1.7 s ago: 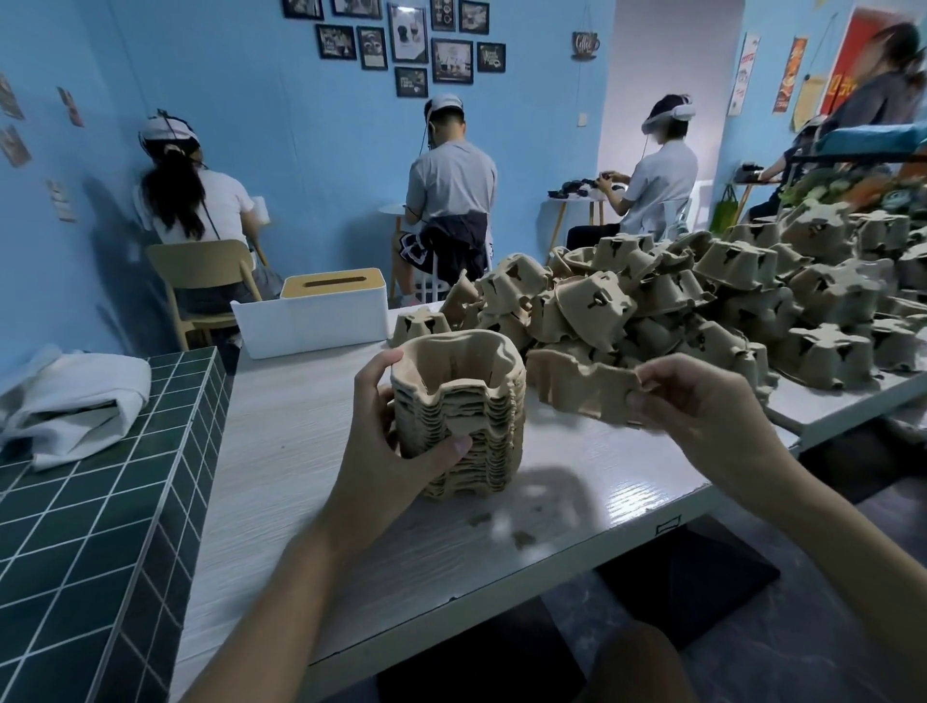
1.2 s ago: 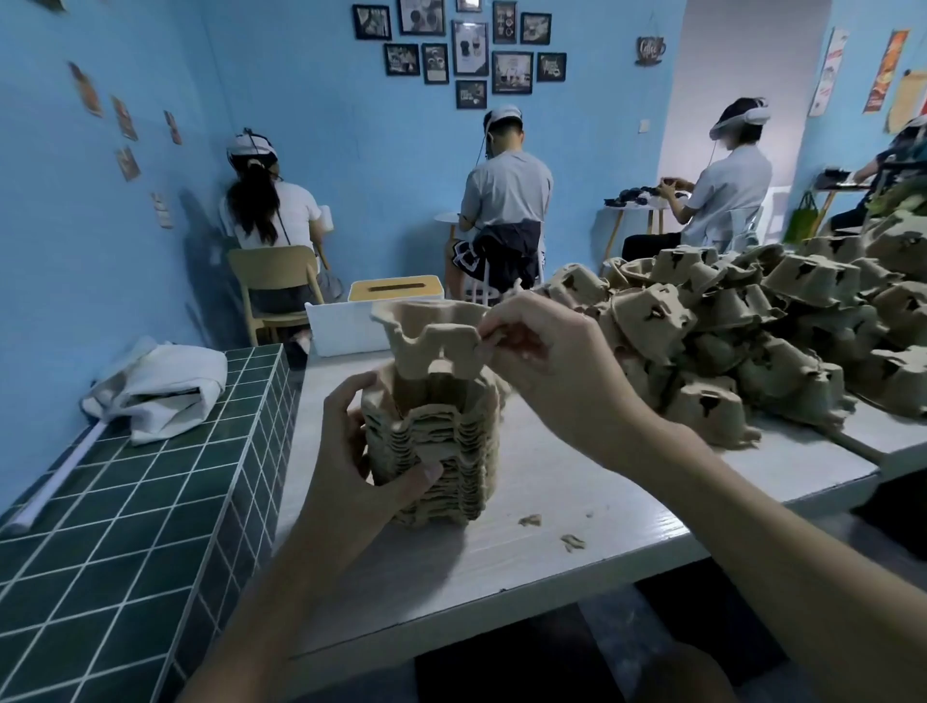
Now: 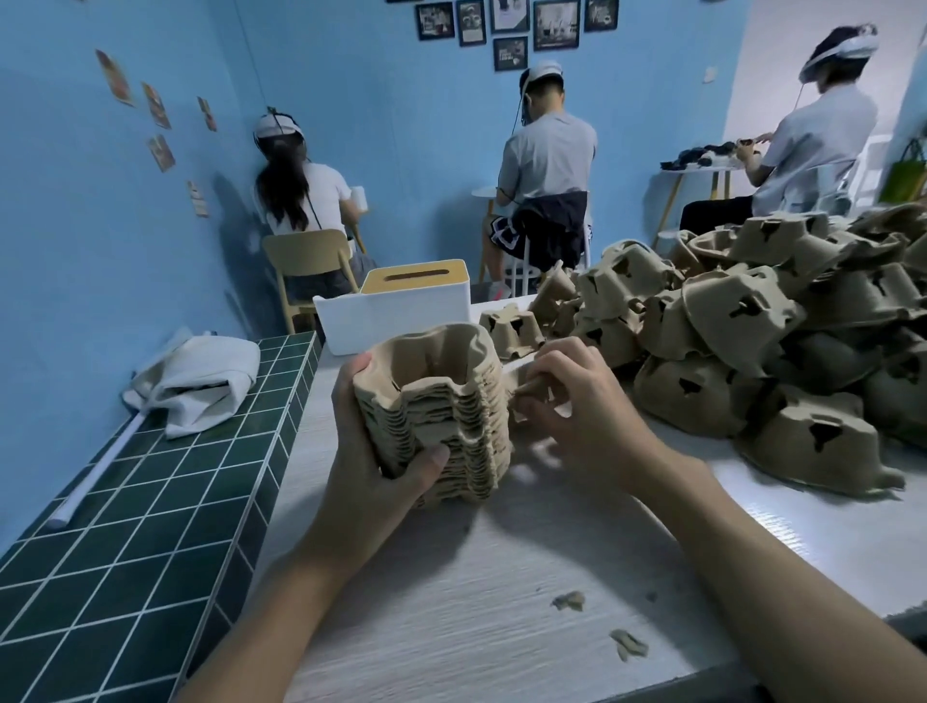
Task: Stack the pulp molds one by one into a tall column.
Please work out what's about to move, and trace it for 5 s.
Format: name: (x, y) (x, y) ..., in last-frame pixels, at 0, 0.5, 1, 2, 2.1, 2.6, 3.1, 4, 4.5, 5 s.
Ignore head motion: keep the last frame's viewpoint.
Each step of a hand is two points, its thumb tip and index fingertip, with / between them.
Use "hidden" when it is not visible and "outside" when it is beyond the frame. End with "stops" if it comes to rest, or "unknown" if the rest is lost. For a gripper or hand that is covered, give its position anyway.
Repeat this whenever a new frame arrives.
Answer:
stack of nested pulp molds: (436, 416) (499, 412) (559, 416) (558, 414) (558, 414) (556, 415) (556, 418) (550, 424) (549, 424) (564, 444)
brown pulp mold: (429, 362) (495, 353) hidden hidden hidden hidden hidden hidden hidden hidden
brown pulp mold: (533, 388) (590, 272) (549, 323) (557, 351) (557, 350) (555, 350) (554, 353) (548, 356) (547, 358) hidden
brown pulp mold: (817, 442) (817, 442) (817, 442) (787, 471) (782, 481) (761, 494) (700, 457) (701, 472) (738, 379) (561, 332)
left hand: (444, 448)/(385, 366) (508, 441)/(452, 358) (575, 445)/(481, 324) (572, 454)/(503, 338) (571, 455)/(503, 338) (567, 452)/(502, 338) (572, 459)/(500, 341) (569, 462)/(498, 341) (570, 460)/(496, 341) (587, 471)/(482, 334)
right hand: (521, 404)/(528, 383) (651, 295)/(636, 279) (636, 323)/(604, 311) (790, 456)/(762, 411) (777, 461)/(761, 423) (751, 455)/(735, 419) (744, 421)/(716, 435) (779, 494)/(716, 457) (809, 413)/(804, 360) (636, 365)/(625, 298)

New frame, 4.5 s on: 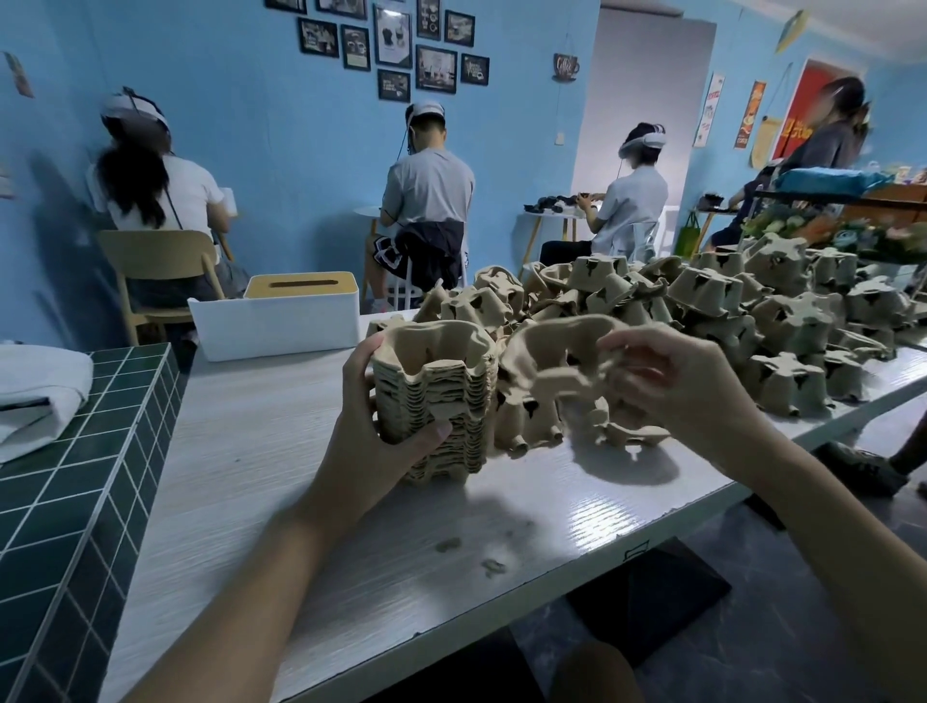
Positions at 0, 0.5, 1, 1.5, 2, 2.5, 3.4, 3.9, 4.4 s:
stack of nested pulp molds: (435, 401) (446, 417) (447, 407) (449, 405) (448, 411) (446, 408) (439, 394) (440, 400) (438, 406)
brown pulp mold: (562, 362) (441, 325) (444, 352) (451, 350) hidden hidden hidden hidden hidden
brown pulp mold: (630, 429) (630, 429) (610, 405) (612, 402) (462, 289) (431, 342) (429, 321) hidden hidden
brown pulp mold: (537, 351) (537, 351) (537, 351) (537, 351) (537, 351) (536, 337) (535, 317) (452, 281) (440, 299)
left hand: (450, 429)/(391, 335) (463, 438)/(379, 330) (459, 435)/(411, 343) (461, 454)/(408, 345) (462, 436)/(409, 344) (457, 437)/(408, 340) (448, 425)/(401, 335) (455, 427)/(400, 334) (449, 422)/(398, 330)
right hand: (603, 384)/(598, 348) (497, 353)/(490, 303) (592, 412)/(589, 387) (618, 415)/(616, 419) (522, 316)/(510, 313) (524, 350)/(488, 334) (546, 317)/(552, 270) (468, 299)/(479, 223) (427, 299)/(445, 236)

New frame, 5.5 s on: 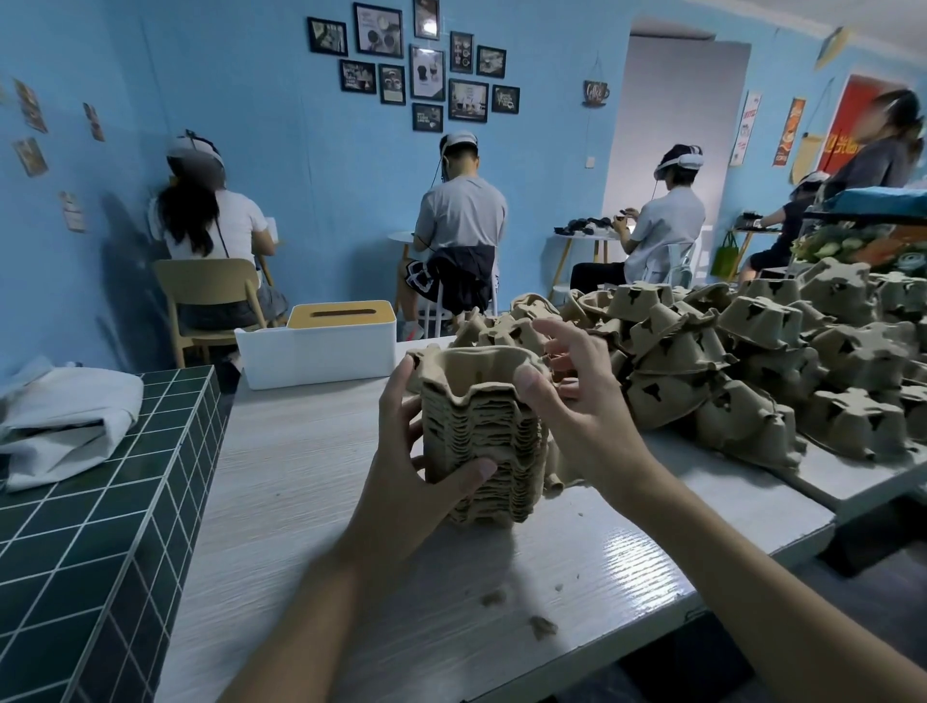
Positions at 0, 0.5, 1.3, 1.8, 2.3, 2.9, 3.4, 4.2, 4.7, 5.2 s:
stack of nested pulp molds: (485, 438) (428, 416) (429, 413) (428, 383) (431, 386) (434, 379) (438, 370) stops
brown pulp mold: (475, 374) (426, 362) (427, 359) hidden hidden hidden hidden hidden hidden hidden
brown pulp mold: (556, 471) (556, 471) (553, 386) (455, 246) (460, 267) (462, 280) (453, 307) (450, 310) (450, 310) hidden
brown pulp mold: hidden hidden hidden hidden hidden (541, 333) (518, 330) (502, 333) (488, 308) (435, 316)
left hand: (498, 469)/(417, 357) (444, 443)/(391, 360) (448, 450)/(393, 357) (434, 424)/(398, 340) (441, 405)/(402, 328) (443, 406)/(371, 316) (451, 364)/(416, 321) (440, 384)/(406, 329) (443, 382)/(405, 328) (452, 377)/(376, 306)
right hand: (518, 377)/(522, 325) (484, 403)/(487, 353) (565, 405)/(567, 349) (462, 286)/(483, 224) (424, 302)/(425, 245) (453, 298)/(477, 277) (512, 332)/(530, 330) (509, 332)/(511, 327) (500, 337)/(510, 304) (473, 331)/(453, 300)

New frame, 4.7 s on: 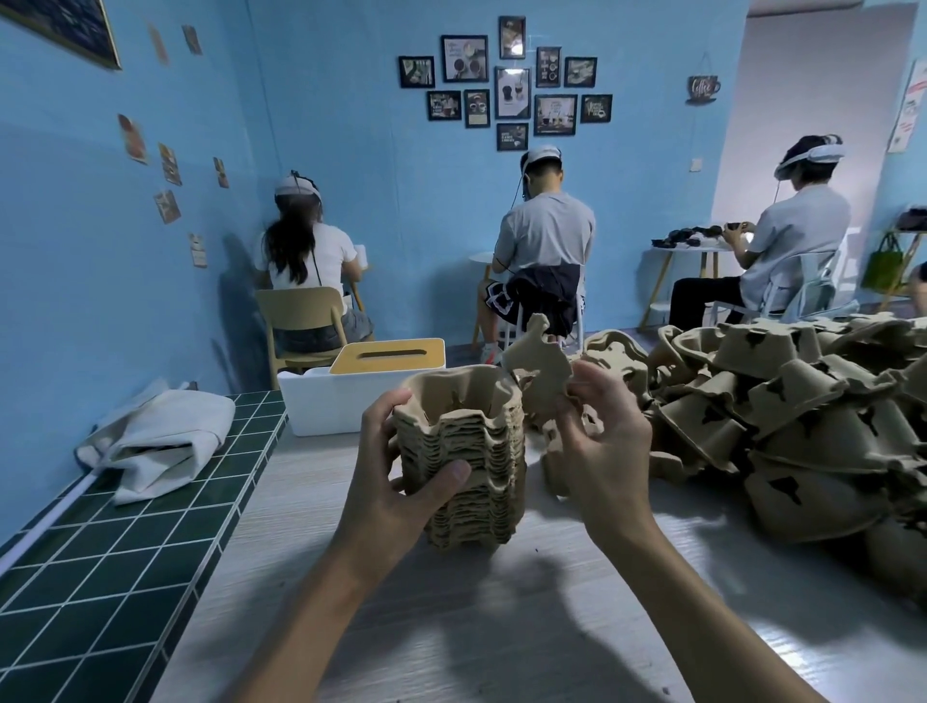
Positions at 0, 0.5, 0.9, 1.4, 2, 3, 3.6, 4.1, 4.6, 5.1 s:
stack of nested pulp molds: (462, 457) (458, 460) (461, 456) (462, 457) (463, 454) (382, 448) (384, 444) (388, 447) (391, 448) (420, 456)
brown pulp mold: (536, 368) (454, 388) (457, 393) (460, 395) (457, 392) hidden hidden hidden hidden hidden
brown pulp mold: (662, 465) (662, 465) (662, 465) (648, 463) (519, 339) (366, 384) (367, 383) (375, 387) (384, 387) hidden
brown pulp mold: (561, 464) (561, 464) (561, 464) (561, 464) (561, 464) (561, 464) (460, 437) (490, 446) (523, 462) (386, 335)
left hand: (470, 468)/(422, 398) (480, 465)/(384, 372) (470, 475)/(413, 388) (474, 471)/(414, 392) (475, 464)/(418, 386) (411, 445)/(337, 376) (407, 447)/(338, 380) (407, 445)/(340, 382) (413, 446)/(344, 386) (443, 456)/(340, 372)
right hand: (555, 402)/(568, 360) (513, 400)/(485, 362) (584, 426)/(577, 401) (599, 459)/(601, 448) (573, 361)/(559, 347) (469, 415)/(466, 407) (459, 434)/(463, 408) (517, 457)/(519, 396) (500, 455)/(523, 412) (432, 327)/(466, 299)

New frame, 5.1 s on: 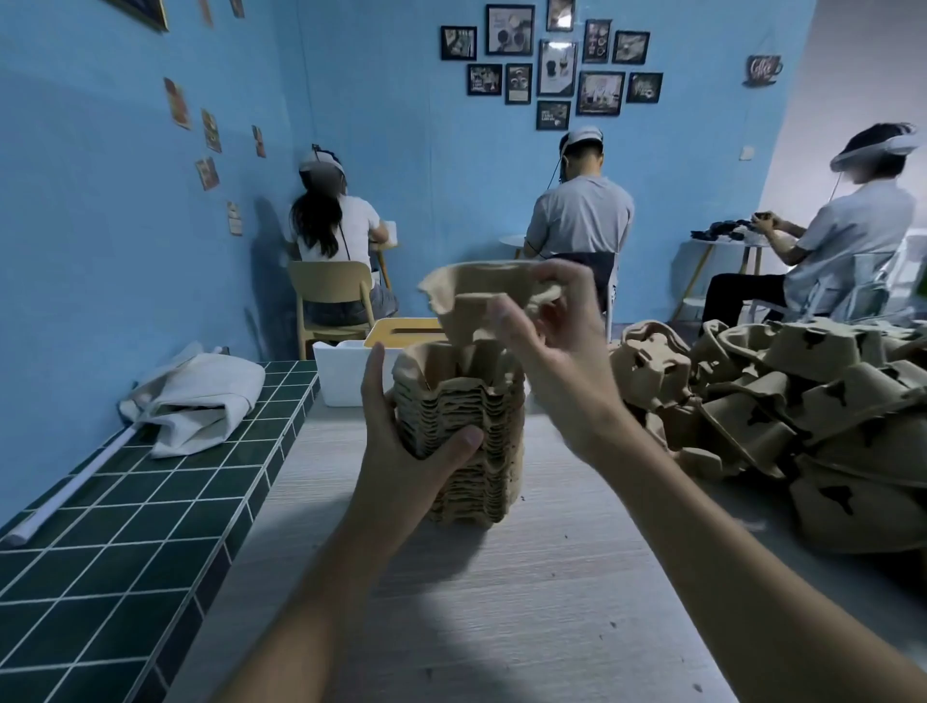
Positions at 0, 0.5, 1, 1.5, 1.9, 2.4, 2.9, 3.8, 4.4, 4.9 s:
stack of nested pulp molds: (459, 433) (459, 427) (459, 424) (459, 425) (459, 428) (459, 427) (499, 439) (514, 451) (511, 439) (518, 426)
brown pulp mold: (485, 300) (455, 360) (458, 359) (456, 360) (459, 359) (460, 360) hidden hidden hidden hidden
brown pulp mold: (576, 368) (581, 367) (587, 366) (565, 391) (571, 452) (572, 420) (550, 313) (505, 349) (514, 360) (522, 356)
left hand: (482, 435)/(383, 344) (476, 434)/(376, 345) (477, 440)/(383, 352) (480, 438)/(394, 349) (480, 433)/(403, 350) (470, 441)/(404, 352) (520, 452)/(451, 356) (492, 393)/(433, 300) (481, 366)/(474, 333) (538, 429)/(484, 355)
right hand: (484, 303)/(520, 278) (545, 372)/(547, 359) (551, 367)/(556, 361) (594, 380)/(593, 359) (622, 439)/(592, 428) (559, 441)/(558, 445) (609, 353)/(590, 341) (534, 389)/(555, 320) (531, 405)/(542, 341) (602, 410)/(608, 381)

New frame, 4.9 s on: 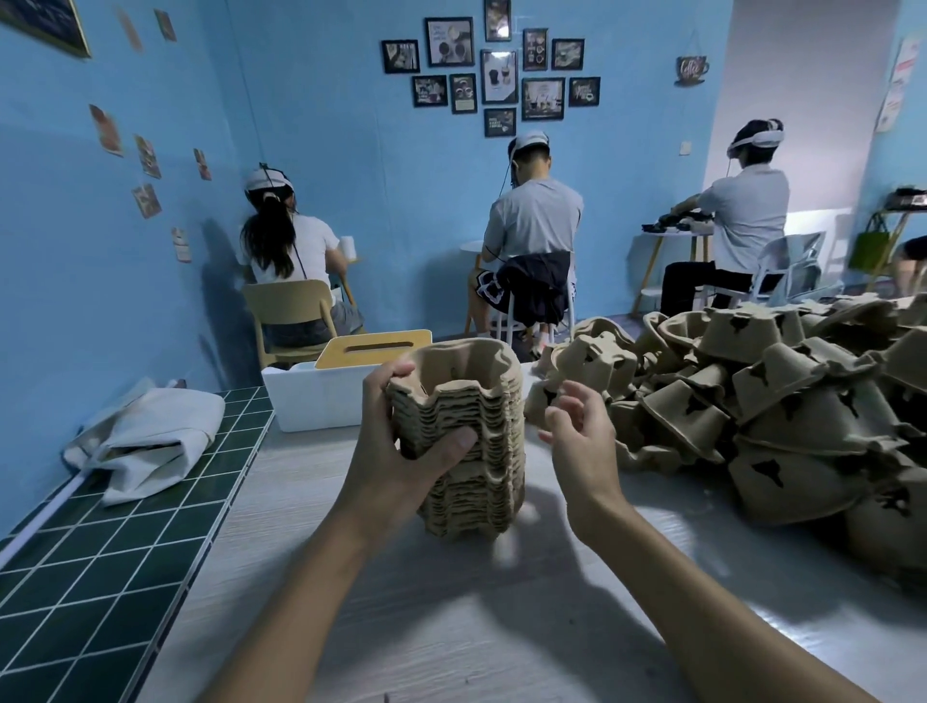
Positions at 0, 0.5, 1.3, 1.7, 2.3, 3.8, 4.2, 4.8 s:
stack of nested pulp molds: (459, 438) (462, 426) (461, 427) (462, 427) (498, 449) (497, 435) (492, 447) (482, 476)
brown pulp mold: (543, 401) (554, 407) (566, 386) (557, 398) (495, 338) (496, 363) (490, 370) (479, 390)
brown pulp mold: hidden hidden hidden hidden hidden (661, 364) (654, 421) (624, 529)
left hand: (478, 438)/(421, 369) (473, 433)/(428, 365) (483, 432)/(429, 361) (486, 433)/(430, 362) (515, 456)/(438, 334) (520, 453)/(467, 357) (521, 459)/(462, 374) (487, 484)/(428, 379)
right hand: (549, 411)/(553, 382) (549, 409)/(590, 381) (579, 405)/(583, 372) (574, 387)/(586, 379) (559, 352)/(539, 335) (666, 369)/(671, 373) (722, 394)/(717, 409) (723, 585)/(652, 541)

